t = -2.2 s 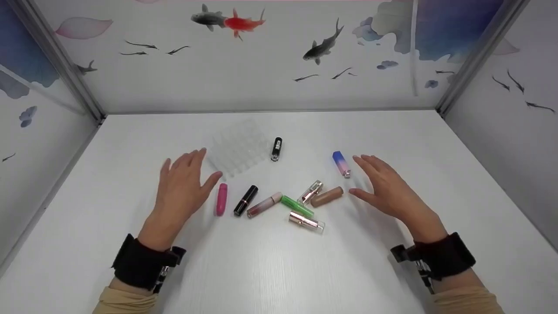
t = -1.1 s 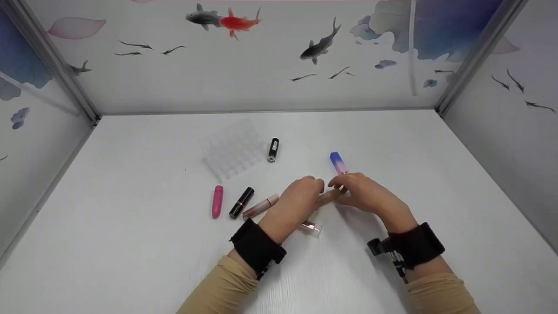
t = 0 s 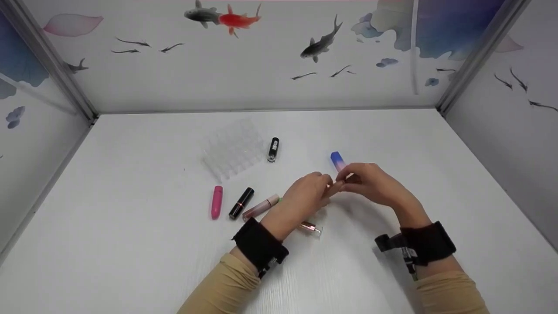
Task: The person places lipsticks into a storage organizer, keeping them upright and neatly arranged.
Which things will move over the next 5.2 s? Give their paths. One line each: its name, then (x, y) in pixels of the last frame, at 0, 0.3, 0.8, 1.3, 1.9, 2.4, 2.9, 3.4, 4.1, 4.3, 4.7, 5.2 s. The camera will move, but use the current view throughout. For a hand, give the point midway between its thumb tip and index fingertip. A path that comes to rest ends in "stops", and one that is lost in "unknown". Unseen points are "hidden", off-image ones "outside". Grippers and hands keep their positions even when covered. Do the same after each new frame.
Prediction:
tan brown lipstick tube: (330, 190) (330, 177) (318, 161) (274, 159) (250, 158) (237, 153) (224, 151) (219, 154) (219, 158) (219, 159) stops
left hand: (335, 193) (336, 178) (323, 160) (282, 155) (259, 149) (245, 148) (231, 146) (226, 148) (226, 151) (227, 153) stops
right hand: (342, 187) (339, 175) (324, 157) (282, 154) (258, 149) (245, 147) (232, 147) (227, 148) (227, 150) (227, 152) (228, 154) (229, 156)

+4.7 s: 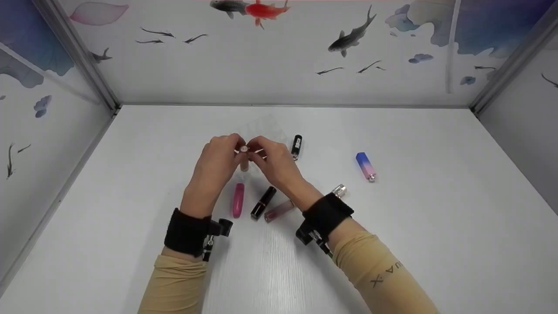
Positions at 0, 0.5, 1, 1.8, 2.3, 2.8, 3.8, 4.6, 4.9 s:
tan brown lipstick tube: (244, 160) (243, 161) (244, 164) (247, 165) (248, 165) (252, 169) stops
gold and silver lipstick with clear cap: (338, 191) (338, 191) (338, 191) (338, 191) (338, 191) (338, 191) (338, 191) (350, 201) (354, 197)
left hand: (251, 152) (249, 154) (249, 156) (248, 157) (249, 156) (254, 150) (324, 188) (329, 202) (328, 199)
right hand: (251, 152) (252, 154) (252, 156) (252, 159) (254, 162) (274, 158) (338, 192) stops

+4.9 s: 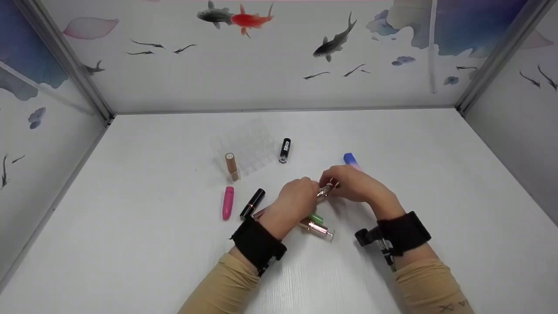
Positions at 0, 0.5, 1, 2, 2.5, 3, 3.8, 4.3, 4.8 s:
gold and silver lipstick with clear cap: (326, 190) (321, 169) (303, 152) (254, 138) (242, 139) (240, 146) (240, 152) (239, 158) (239, 161)
left hand: (315, 199) (319, 176) (308, 157) (267, 137) (253, 139) (248, 145) (247, 150) stops
right hand: (330, 192) (326, 171) (315, 151) (272, 144) (259, 147) (255, 154) (253, 159) (251, 161) (250, 163)

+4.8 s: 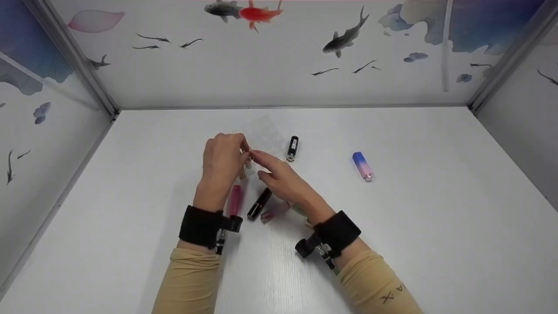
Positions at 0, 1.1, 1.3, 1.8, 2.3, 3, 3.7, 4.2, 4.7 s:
rose gold lipstick with clear cap: (321, 227) (321, 227) (321, 227) (321, 227) (321, 227) (337, 227) (336, 224) (335, 218) (334, 190)
left hand: (252, 151) (255, 151) (259, 149) (295, 170) (309, 209) (311, 218) (311, 212) (313, 212) (315, 182)
right hand: (259, 162) (274, 153) (285, 155) (314, 187) (329, 215) (333, 228) (332, 222) (332, 217) (326, 194)

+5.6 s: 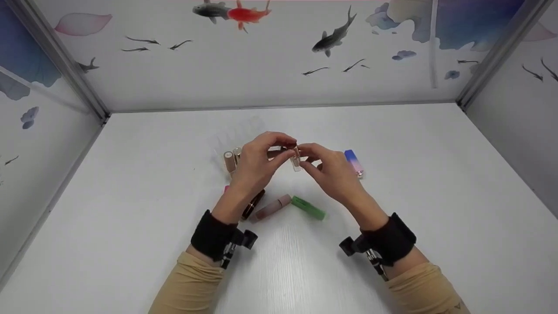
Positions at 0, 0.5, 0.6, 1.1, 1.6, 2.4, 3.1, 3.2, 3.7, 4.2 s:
rose gold lipstick with clear cap: (296, 159) (280, 146) (275, 144) (257, 138) (252, 140) (250, 149) (248, 153) (248, 153) (248, 155) hidden
left hand: (299, 148) (285, 141) (280, 138) (261, 133) (257, 137) (255, 145) stops
right hand: (302, 157) (288, 147) (283, 145) (268, 142) (263, 146) (262, 155) (261, 157) (260, 157) (260, 161) (264, 157)

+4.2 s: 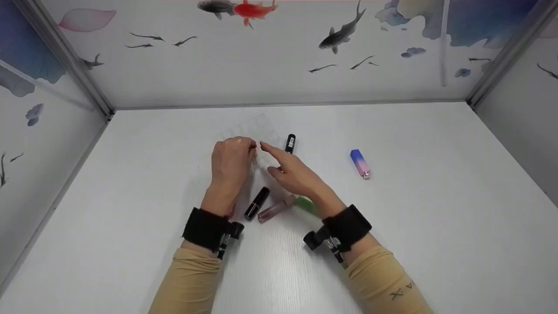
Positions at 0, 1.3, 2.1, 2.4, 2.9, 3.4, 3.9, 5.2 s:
green lipstick tube: (306, 205) (306, 205) (321, 211) (322, 211) (321, 211) (324, 197) (318, 166) (268, 140)
left hand: (258, 147) (303, 177) (309, 197) (309, 196) (310, 200) (308, 192) (308, 167) (272, 136)
right hand: (269, 156) (321, 200) (326, 219) (327, 219) (329, 215) (327, 195) (317, 163) (278, 141)

